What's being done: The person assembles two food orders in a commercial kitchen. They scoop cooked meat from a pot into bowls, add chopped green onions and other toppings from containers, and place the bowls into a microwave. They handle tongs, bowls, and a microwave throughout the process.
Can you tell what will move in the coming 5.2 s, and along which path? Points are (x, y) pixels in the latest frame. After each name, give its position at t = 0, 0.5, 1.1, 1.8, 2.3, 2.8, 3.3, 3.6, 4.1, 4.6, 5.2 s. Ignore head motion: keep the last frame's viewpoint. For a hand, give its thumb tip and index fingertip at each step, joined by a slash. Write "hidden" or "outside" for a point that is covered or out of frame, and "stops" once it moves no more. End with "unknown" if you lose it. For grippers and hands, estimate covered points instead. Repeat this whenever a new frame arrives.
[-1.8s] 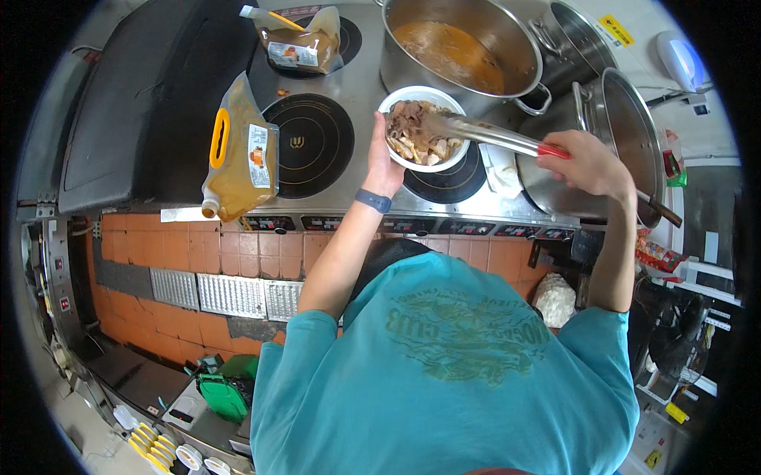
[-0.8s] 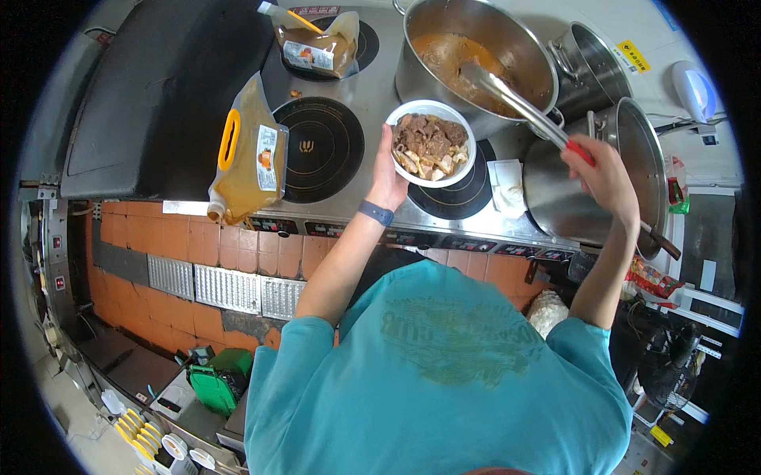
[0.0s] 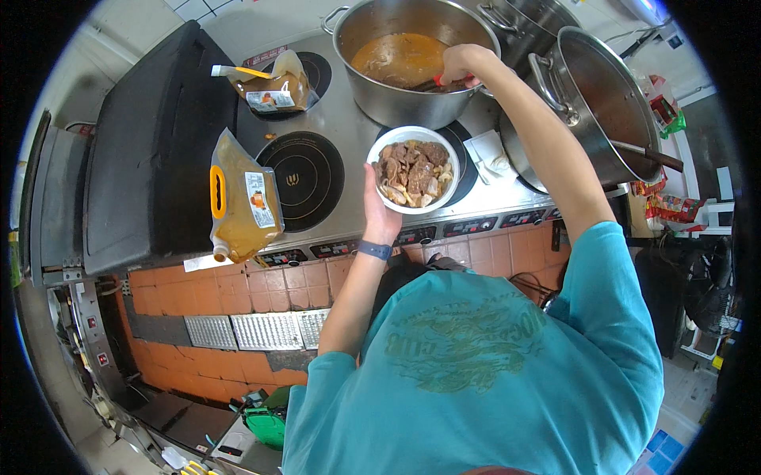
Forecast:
white bowl of meat: (413, 170) (421, 183) (510, 197) (542, 188) (547, 187) (548, 198) (540, 190) (536, 188) (535, 196) (530, 189) (527, 193)
long metal ladle: (642, 152) (642, 152) (642, 155) (661, 164) (677, 186) (670, 186) (663, 187) (676, 188) (649, 172) (658, 167) (661, 214)
left hand: (365, 165)/(389, 153) (376, 173)/(400, 166) (476, 198)/(482, 180) (513, 195)/(513, 171) (520, 185)/(525, 166) (528, 188)/(530, 168) (515, 190)/(518, 168) (508, 189)/(513, 168) (505, 197)/(509, 177) (498, 187)/(502, 170) (499, 187)/(505, 168)
right hand: (439, 82)/(463, 83) (608, 81)/(612, 83) (637, 143)/(638, 137) (690, 182)/(689, 168) (717, 219)/(715, 210) unknown

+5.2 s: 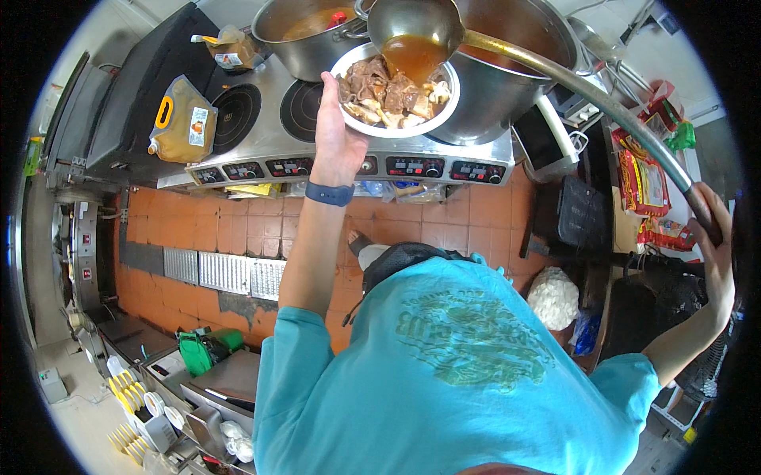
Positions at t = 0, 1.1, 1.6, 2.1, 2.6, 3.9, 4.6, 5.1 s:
white bowl of meat: (394, 91) (262, 210) (210, 348) (276, 446) (367, 460) (425, 463) stops
left hand: (324, 73)/(361, 66) (222, 225)/(236, 195) (206, 370)/(204, 343) (297, 459)/(289, 443) (397, 470)/(391, 455) (443, 474)/(447, 474) (437, 474)/(434, 470) outside
right hand: (696, 220)/(702, 187) (460, 0)/outside (176, 175)/(169, 163) (258, 413)/(260, 410) (348, 443)/(349, 443) (416, 469)/(413, 464) (413, 467)/(413, 463) (402, 468)/(404, 465)

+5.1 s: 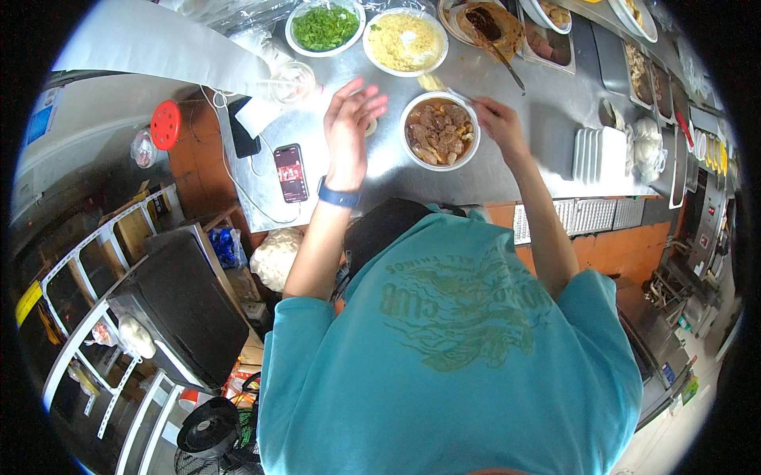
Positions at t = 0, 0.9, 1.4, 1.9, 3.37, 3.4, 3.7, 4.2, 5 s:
white bowl of meat: (440, 131) (440, 131) (440, 131) (440, 131) (589, 155) (594, 155) (633, 160) (659, 173) (681, 159)
small metal spoon: (448, 90) hidden hidden (429, 53) hidden hidden hidden hidden hidden
red-handled metal tongs: (681, 123) (681, 123) (681, 123) (681, 123) (663, 97) (662, 94) (668, 92) (674, 109) (696, 149)
left hand: (355, 98)/(362, 83) (337, 192)/(342, 179) (352, 181)/(358, 171) (417, 160)/(414, 151) (539, 187)/(530, 166) (546, 186)/(537, 163) (594, 186)/(584, 167) (629, 192)/(624, 175) (660, 165)/(655, 153)
right hand: (478, 106)/(470, 101) (346, 26)/(339, 19) (347, 16)/(342, 10) (440, 119)/(439, 107) (670, 113)/(673, 114) (669, 111)/(671, 112) (673, 103)/(673, 107) (681, 120)/(687, 130) (706, 179)/(700, 174)

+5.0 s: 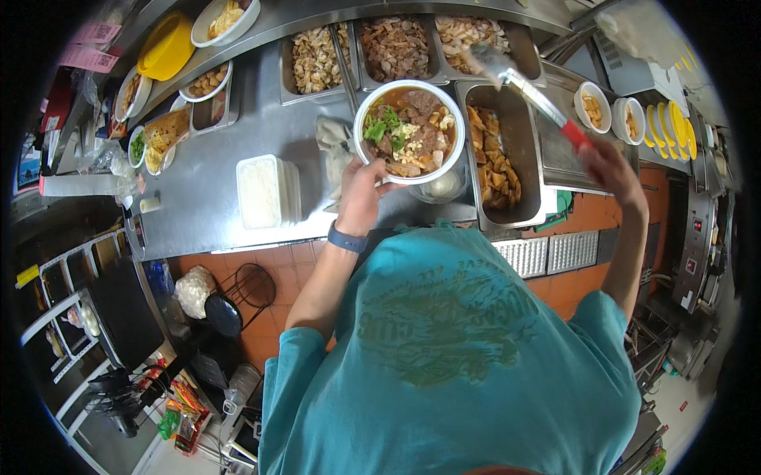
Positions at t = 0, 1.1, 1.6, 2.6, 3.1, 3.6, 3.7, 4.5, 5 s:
white bowl of meat: (409, 132) (369, 172) (356, 142) (347, 104) (339, 108) (335, 109) (333, 113) (317, 152) (305, 138)
red-handled metal tongs: (537, 101) (416, 67) (443, 71) (421, 116) (415, 123) (425, 84) (444, 61) (323, 65) (339, 62)
left hand: (383, 164)/(388, 150) (357, 206)/(360, 190) (340, 182)/(345, 162) (334, 137)/(337, 125) (329, 145)/(334, 130) (325, 148)/(329, 134) (323, 152)/(328, 136) (317, 190)/(320, 180) (304, 173)/(301, 156)
right hand: (583, 148)/(574, 149) (446, 73)/(466, 68) (474, 85)/(486, 94) (506, 157)/(512, 144) (504, 159)/(510, 139) (513, 124)/(510, 129) (504, 101)/(504, 102) (358, 64)/(368, 60) (378, 64)/(388, 74)

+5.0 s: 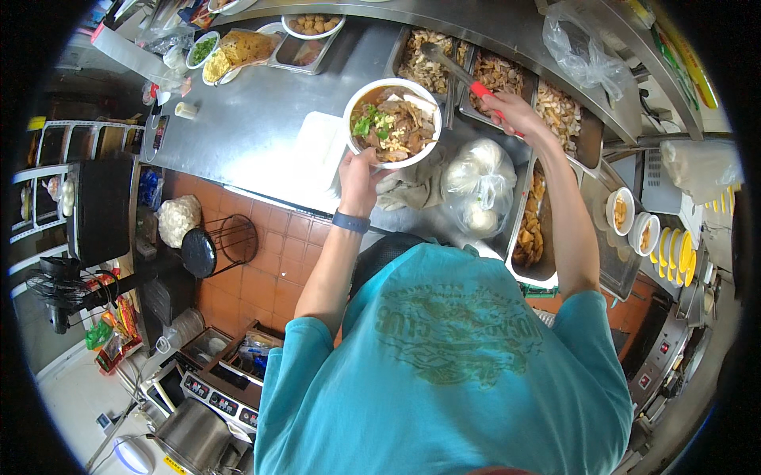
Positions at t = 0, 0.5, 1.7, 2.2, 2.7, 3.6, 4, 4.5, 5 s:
white bowl of meat: (392, 123) (398, 111) (400, 107) (395, 105) (394, 115) (251, 144) (257, 149) (264, 153) (264, 152)
red-handled metal tongs: (461, 76) (470, 140) (459, 143) (471, 133) (520, 129) (493, 102) (497, 118) stops
left hand: (374, 154)/(374, 138) (379, 139)/(380, 125) (382, 131)/(384, 122) (378, 132)/(380, 121) (371, 147)/(375, 132) (236, 178)/(241, 168) (243, 171)/(246, 161) (250, 173)/(254, 164) (249, 172)/(253, 170)
right hand: (483, 95)/(484, 107) (517, 178)/(514, 164) (499, 184)/(502, 166) (504, 179)/(499, 172) (535, 171)/(537, 162) (506, 121)/(520, 115) (321, 33)/(324, 27) outside outside

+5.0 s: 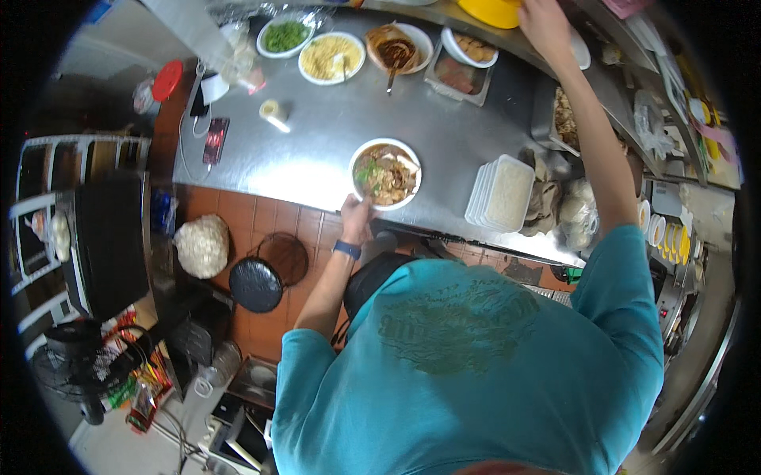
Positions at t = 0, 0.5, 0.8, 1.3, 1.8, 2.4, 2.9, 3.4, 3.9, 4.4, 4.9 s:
white bowl of meat: (385, 173) (373, 149) hidden hidden hidden hidden (417, 200) (676, 175) (662, 73) hidden hidden
round yellow lid: (490, 9) (391, 180) (386, 170) (384, 172) (387, 176) (384, 171) (424, 181) (661, 122) (653, 37) hidden hidden
left hand: (368, 196)/(368, 193) (352, 192)/(354, 188) (348, 174)/(349, 169) (354, 182)/(352, 174) (365, 146)/(365, 148) (348, 177)/(349, 178) (385, 159)/(385, 154) unknown
right hand: (527, 8)/outside (424, 186)/(424, 175) (423, 173)/(424, 169) (417, 167)/(415, 165) (386, 140)/(390, 144) (403, 197)/(401, 192) (437, 220)/(429, 210) (677, 209)/(664, 168) (699, 126)/(674, 85) unknown

